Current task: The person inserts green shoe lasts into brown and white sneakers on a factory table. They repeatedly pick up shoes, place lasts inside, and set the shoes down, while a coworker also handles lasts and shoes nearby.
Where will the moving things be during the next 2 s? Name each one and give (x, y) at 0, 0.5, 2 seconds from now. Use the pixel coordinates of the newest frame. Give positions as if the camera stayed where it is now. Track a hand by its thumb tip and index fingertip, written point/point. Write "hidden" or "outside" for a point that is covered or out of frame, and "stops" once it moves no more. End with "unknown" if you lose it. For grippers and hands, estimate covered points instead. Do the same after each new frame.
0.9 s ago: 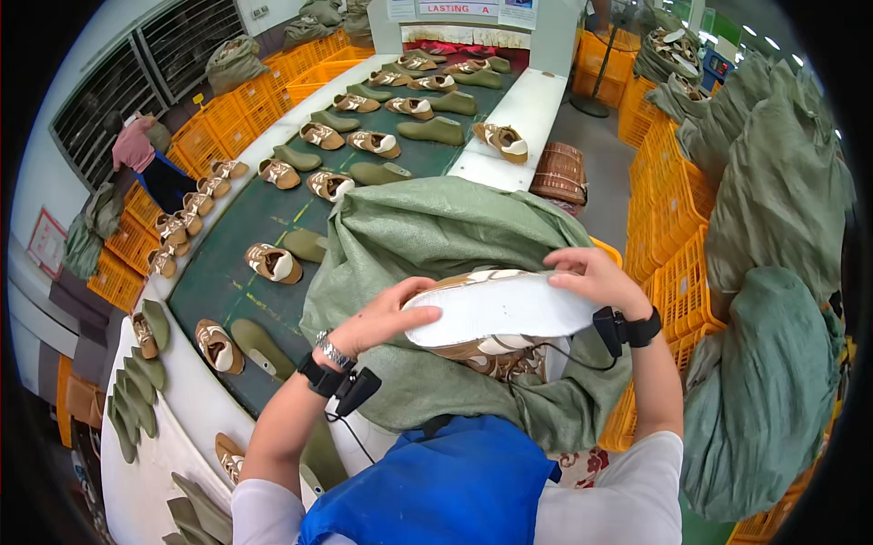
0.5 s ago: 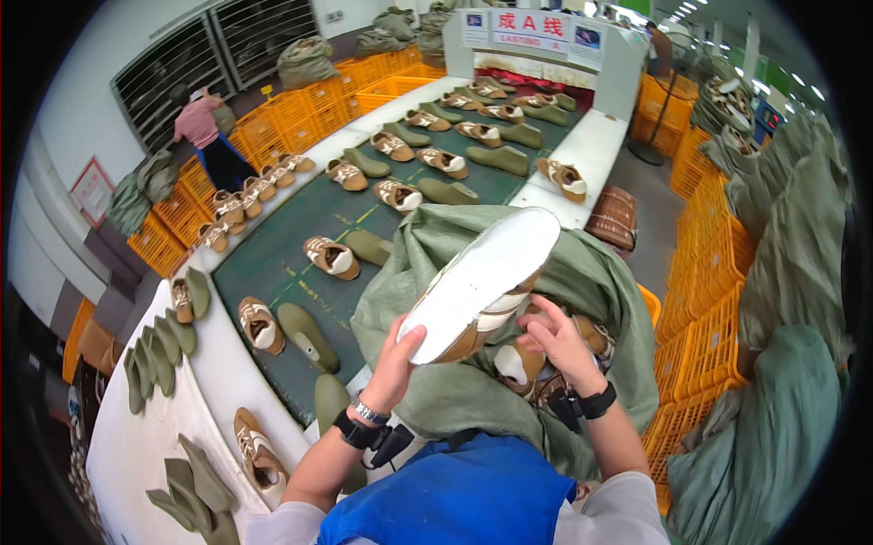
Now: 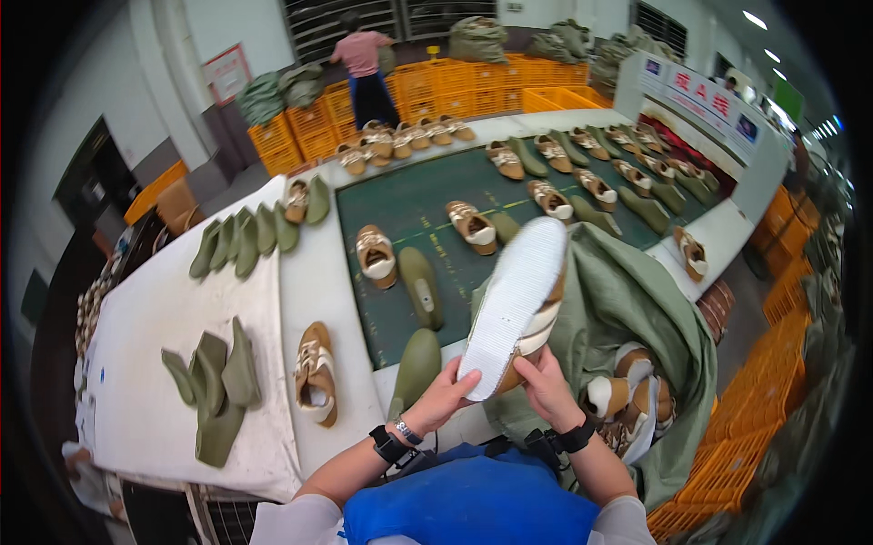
brown and white sneaker: (518, 311) (408, 363) (465, 381)
left hand: (477, 374)/(473, 353) (406, 361)/(413, 350) outside
right hand: (514, 357)/(519, 326) (428, 401)/(425, 372) (487, 402)/(478, 380)

